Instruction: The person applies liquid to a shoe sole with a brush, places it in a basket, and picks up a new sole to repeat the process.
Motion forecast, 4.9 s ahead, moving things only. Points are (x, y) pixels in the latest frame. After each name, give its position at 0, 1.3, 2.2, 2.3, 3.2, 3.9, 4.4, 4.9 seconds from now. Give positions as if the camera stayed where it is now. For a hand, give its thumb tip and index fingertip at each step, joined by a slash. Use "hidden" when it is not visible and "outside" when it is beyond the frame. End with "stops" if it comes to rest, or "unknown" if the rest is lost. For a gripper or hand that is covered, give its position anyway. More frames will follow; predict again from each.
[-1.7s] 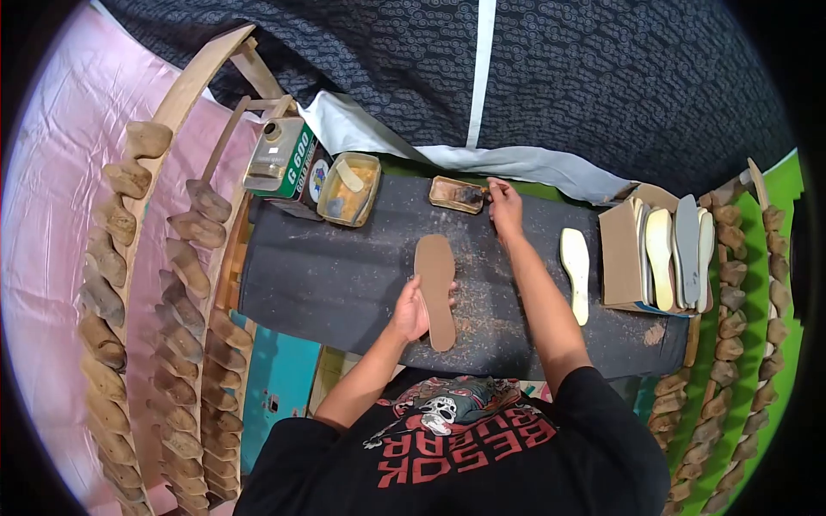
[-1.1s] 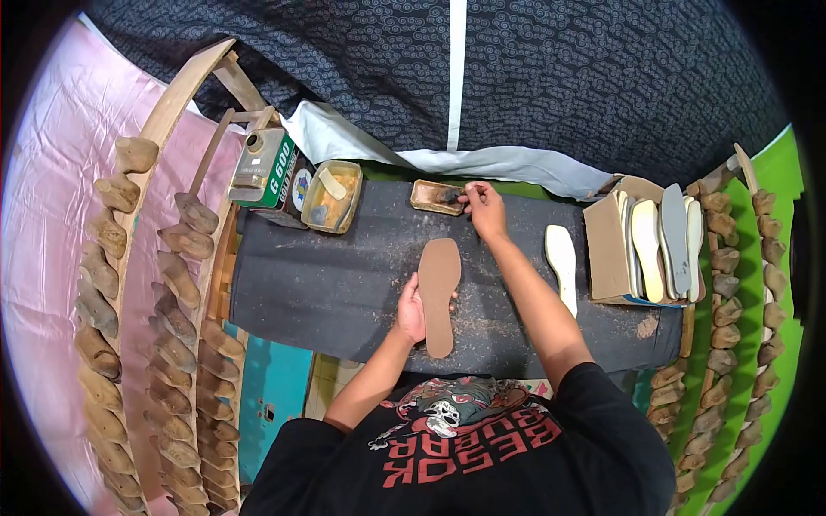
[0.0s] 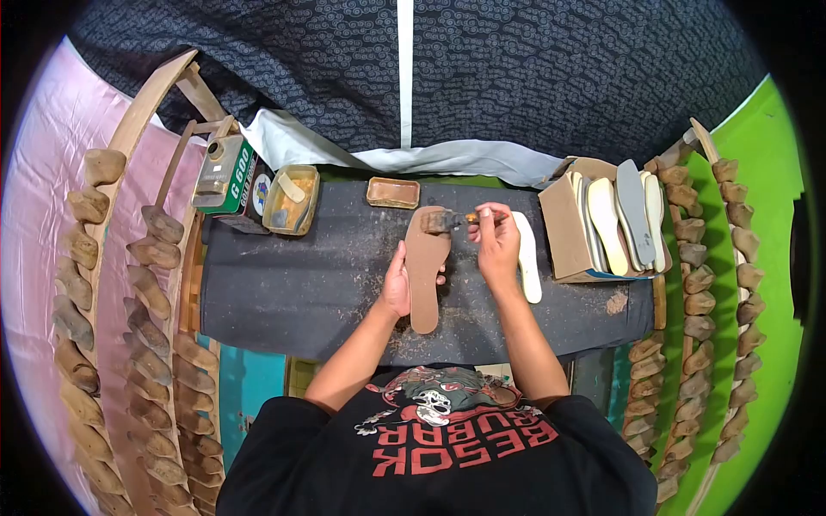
brown and white shoe sole: (425, 267) (439, 280) (440, 279) (438, 279) (411, 289) (406, 274) (417, 254) (419, 252)
orange-handled brush: (462, 219) (474, 220) (497, 228) (480, 248) (413, 180) (436, 178) (459, 225) (474, 239)
left hand: (400, 241)/(435, 242) (420, 251)/(455, 262) (421, 252)/(457, 262) (419, 250)/(454, 261) (389, 265)/(424, 271) (382, 251)/(416, 252) (390, 229)/(428, 231) (390, 229)/(428, 229)
right hand: (485, 209)/(479, 209) (483, 208)/(488, 204) (512, 215)/(517, 212) (492, 239)/(496, 233) (421, 168)/(425, 173) (447, 170)/(449, 171) (491, 215)/(486, 213) (503, 224)/(500, 220)

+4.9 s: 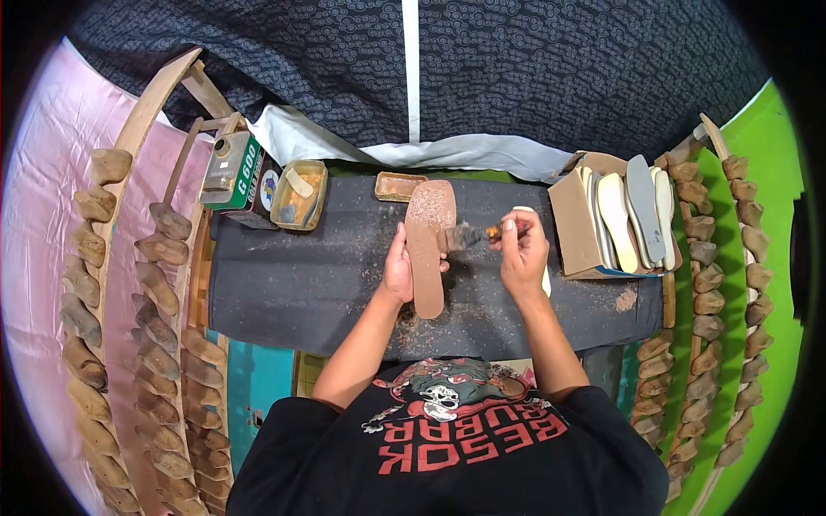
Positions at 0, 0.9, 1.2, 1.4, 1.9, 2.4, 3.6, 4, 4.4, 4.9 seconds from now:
brown and white shoe sole: (427, 248) (423, 254) (433, 258) (427, 252) (426, 256) (426, 263) (373, 281) (387, 264) (393, 256) (408, 228)
orange-handled brush: (481, 235) (485, 234) (495, 202) (467, 249) (456, 240) (454, 223) (421, 185) (428, 183) (451, 171) (439, 229)
left hand: (398, 224)/(436, 225) (396, 229)/(435, 229) (409, 232)/(447, 233) (400, 227)/(437, 223) (398, 233)/(435, 229) (401, 239)/(436, 235) (350, 269)/(378, 259) (364, 249)/(392, 241) (369, 240)/(401, 237) (378, 210)/(412, 203)
right hand: (511, 220)/(508, 215) (512, 220)/(509, 221) (528, 197)/(525, 194) (493, 235)/(491, 235) (480, 229)/(481, 225) (477, 211)/(477, 210) (430, 172)/(436, 174) (435, 172)/(443, 171) (469, 160)/(470, 161) (465, 214)/(465, 213)

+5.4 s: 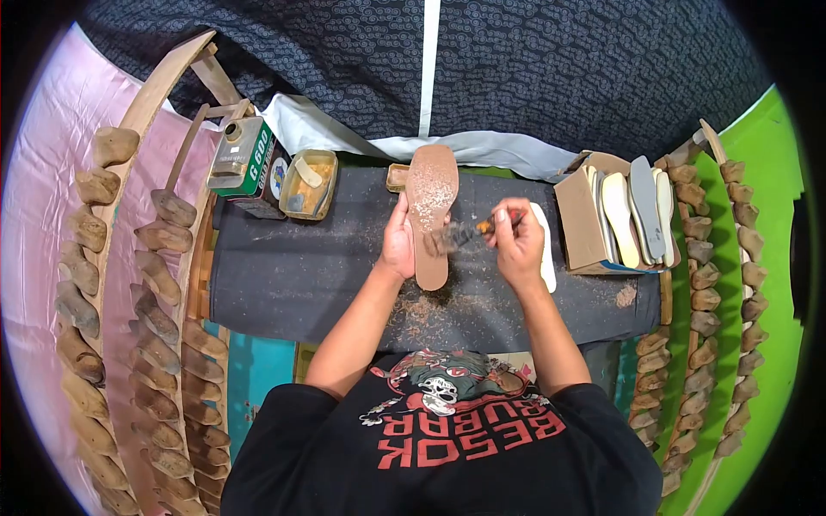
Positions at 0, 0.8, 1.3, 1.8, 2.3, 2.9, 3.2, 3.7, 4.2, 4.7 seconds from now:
brown and white shoe sole: (430, 215) (443, 227) (448, 222) (444, 213) (438, 212) (433, 214) (424, 240) (386, 250) (393, 247) (399, 218)
orange-handled brush: (472, 232) (499, 220) (490, 228) (478, 243) (472, 248) (467, 238) (474, 177) (425, 176) (440, 176) (466, 182)
left hand: (400, 195)/(438, 193) (415, 203)/(452, 203) (417, 197)/(451, 191) (412, 191)/(451, 192) (408, 189)/(447, 189) (402, 193)/(437, 190) (399, 217)/(431, 217) (359, 234)/(387, 228) (368, 230)/(395, 223) (372, 205)/(404, 202)
right hand: (495, 213)/(492, 213) (530, 210)/(528, 208) (523, 218)/(521, 216) (508, 230)/(506, 230) (497, 234)/(497, 232) (487, 220)/(489, 218) (500, 163)/(498, 163) (427, 160)/(429, 164) (446, 166)/(450, 168) (499, 172)/(492, 173)

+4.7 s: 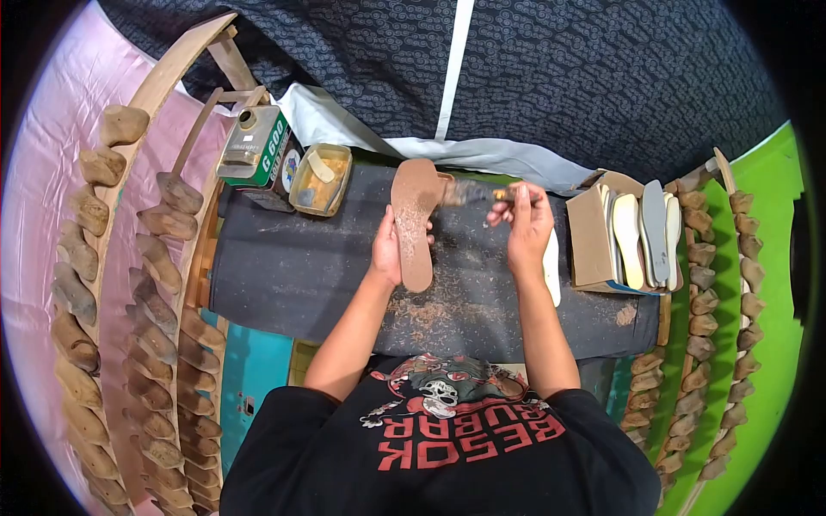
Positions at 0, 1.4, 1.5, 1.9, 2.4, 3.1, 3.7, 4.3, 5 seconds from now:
brown and white shoe sole: (414, 223) (443, 202) (447, 203) (444, 200) (448, 204) (453, 208) (390, 209) (378, 217) (434, 200)
orange-handled brush: (488, 195) (503, 247) (507, 231) (497, 264) (484, 277) (492, 251) (480, 190) (460, 185) (473, 251)
left hand: (387, 207)/(420, 207) (414, 178)/(450, 180) (421, 179)/(459, 183) (414, 178)/(451, 181) (417, 178)/(455, 180) (424, 185)/(460, 187) (360, 193)/(390, 186) (348, 203)/(377, 193) (405, 176)/(441, 178)
right hand: (523, 188)/(514, 187) (535, 228)/(529, 229) (543, 218)/(536, 218) (521, 251)/(520, 250) (501, 272)/(508, 268) (519, 242)/(518, 241) (500, 186)/(499, 186) (475, 184)/(476, 182) (504, 242)/(499, 240)

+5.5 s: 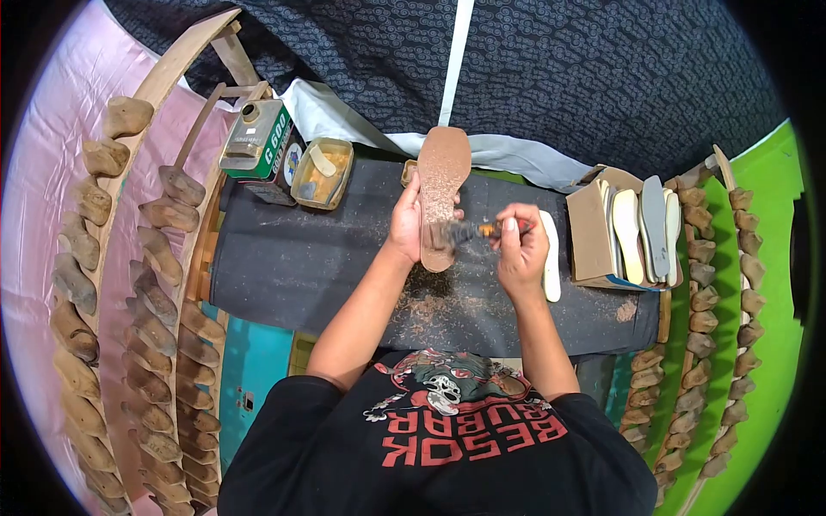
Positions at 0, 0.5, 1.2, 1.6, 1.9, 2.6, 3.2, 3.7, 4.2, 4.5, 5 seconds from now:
brown and white shoe sole: (440, 197) (451, 208) (445, 200) (461, 212) (432, 218) (374, 247) (395, 232) (454, 264) (491, 280) (457, 288) (354, 412)
orange-handled brush: (475, 231) (483, 227) (498, 263) (496, 208) (488, 234) (449, 181) stops
left hand: (411, 172)/(446, 172) (424, 181)/(458, 182) (417, 175)/(455, 175) (433, 187)/(469, 184) (404, 197)/(438, 195) (350, 239)/(374, 226) (371, 218)/(396, 214) (435, 243)/(460, 252) (463, 259)/(485, 271) (396, 307)/(426, 305) (315, 442)/(326, 425)
right hand: (510, 218)/(507, 216) (514, 217)/(512, 213) (527, 255)/(527, 252) (531, 205)/(528, 199) (521, 221)/(517, 218) (462, 173)/(460, 174) (489, 213)/(488, 213) (526, 214)/(485, 216) (543, 223)/(511, 231) (510, 231)/(478, 242) (369, 364)/(366, 372)

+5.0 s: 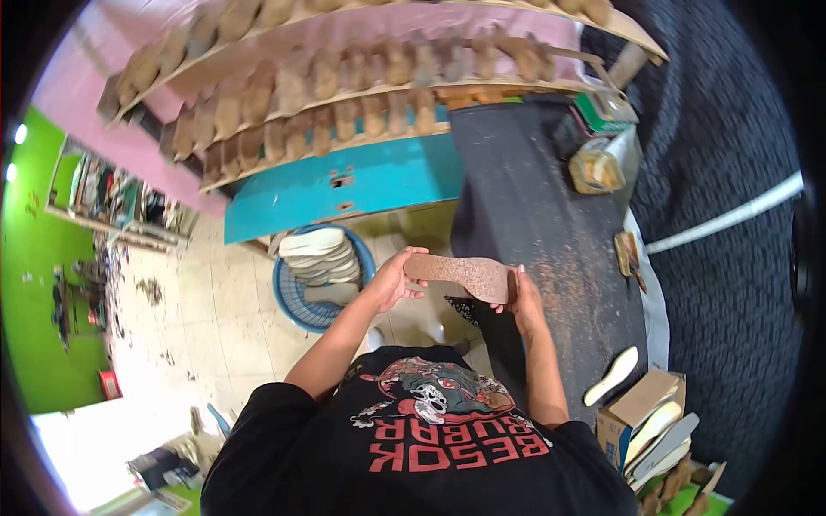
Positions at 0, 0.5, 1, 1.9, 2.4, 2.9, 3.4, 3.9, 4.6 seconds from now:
brown and white shoe sole: (461, 275) (336, 267) (315, 309) (298, 284) (324, 293) (329, 290) (330, 290) (329, 288) (317, 292)
left hand: (410, 249)/(427, 255) (289, 254)/(307, 256) (265, 316)/(280, 308) (275, 267)/(286, 271) (309, 292)/(301, 286) (325, 306)/(315, 291) (332, 310)/(319, 293) (335, 303)/(328, 294) (296, 321)/(302, 317)
right hand: (521, 267)/(499, 271) (387, 250)/(381, 266) (355, 275)/(356, 289) (320, 288)/(322, 279) (348, 298)/(343, 289) (350, 294)/(345, 286) (344, 306)/(349, 291) (342, 308)/(343, 297) (368, 307)/(370, 302)

